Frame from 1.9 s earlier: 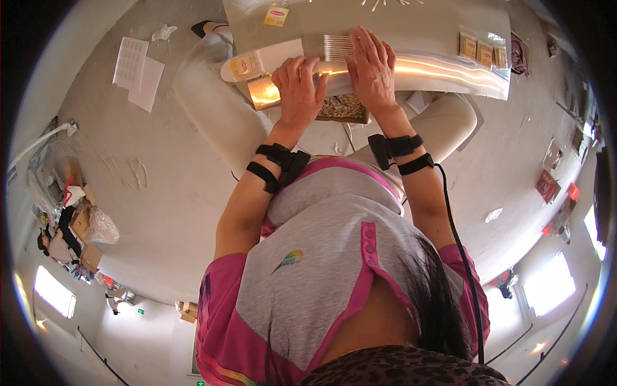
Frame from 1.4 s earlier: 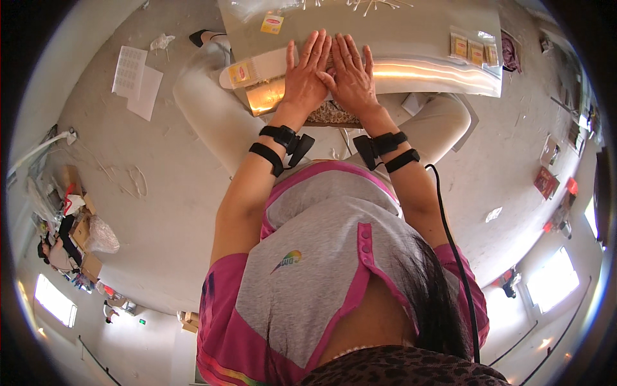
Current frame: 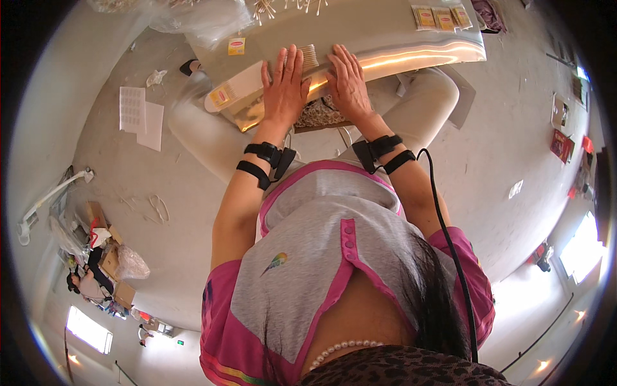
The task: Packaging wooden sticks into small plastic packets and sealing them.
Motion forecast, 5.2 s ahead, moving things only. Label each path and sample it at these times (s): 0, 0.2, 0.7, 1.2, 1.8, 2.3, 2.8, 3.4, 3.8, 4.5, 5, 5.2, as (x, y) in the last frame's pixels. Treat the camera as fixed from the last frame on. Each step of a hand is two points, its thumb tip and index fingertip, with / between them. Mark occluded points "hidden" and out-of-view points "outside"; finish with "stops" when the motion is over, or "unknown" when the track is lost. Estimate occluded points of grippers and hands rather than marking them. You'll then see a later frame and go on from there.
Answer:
bunch of wooden cotton swabs: (303, 58) (301, 58) (302, 58) (293, 60) (293, 61) (293, 62) (290, 62) (291, 63) (293, 60) (297, 60) stops
left hand: (309, 79)/(300, 51) (311, 83)/(303, 56) (312, 82)/(300, 53) (300, 71)/(288, 42) (304, 71)/(289, 42) (288, 77)/(267, 52) (307, 74)/(275, 47) (311, 77)/(277, 50) (312, 75)/(279, 48) (317, 79)/(292, 47) (285, 79)/(254, 56) (237, 96)/(205, 87)
right hand: (327, 74)/(331, 52) (325, 80)/(325, 62) (320, 76)/(322, 55) (283, 79)/(295, 45) (284, 80)/(295, 47) (283, 81)/(297, 46) (294, 76)/(297, 46) unknown

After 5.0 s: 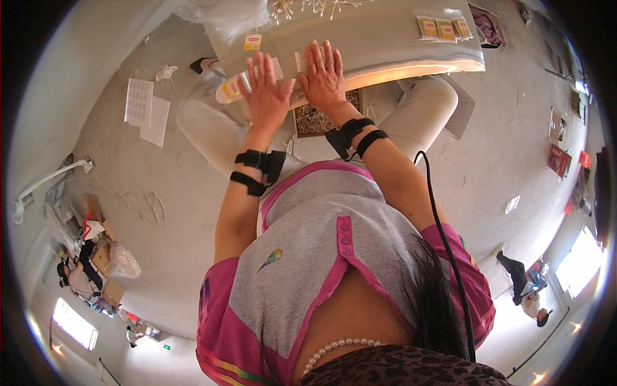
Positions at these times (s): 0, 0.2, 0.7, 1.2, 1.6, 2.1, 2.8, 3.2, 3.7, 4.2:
bunch of wooden cotton swabs: (308, 62) (308, 61) (262, 76) (261, 78) (260, 78) (256, 80) (252, 83) (252, 82) (250, 84) (245, 86)
left hand: (293, 79)/(265, 56) (245, 92)/(216, 81) (256, 97)/(233, 80) (261, 93)/(237, 76) (260, 94)/(237, 77) (259, 95)/(236, 77) (261, 95)/(238, 77) (216, 88)/(224, 87) (222, 83)/(230, 89) (225, 82)/(232, 91)
right hand: (300, 75)/(310, 47) (298, 74)/(308, 47) (262, 90)/(267, 60) (262, 91)/(265, 61) (261, 92)/(265, 61) (255, 95)/(255, 66) (251, 97)/(251, 67) (255, 97)/(254, 66) (256, 98)/(255, 65) (245, 102)/(245, 70)

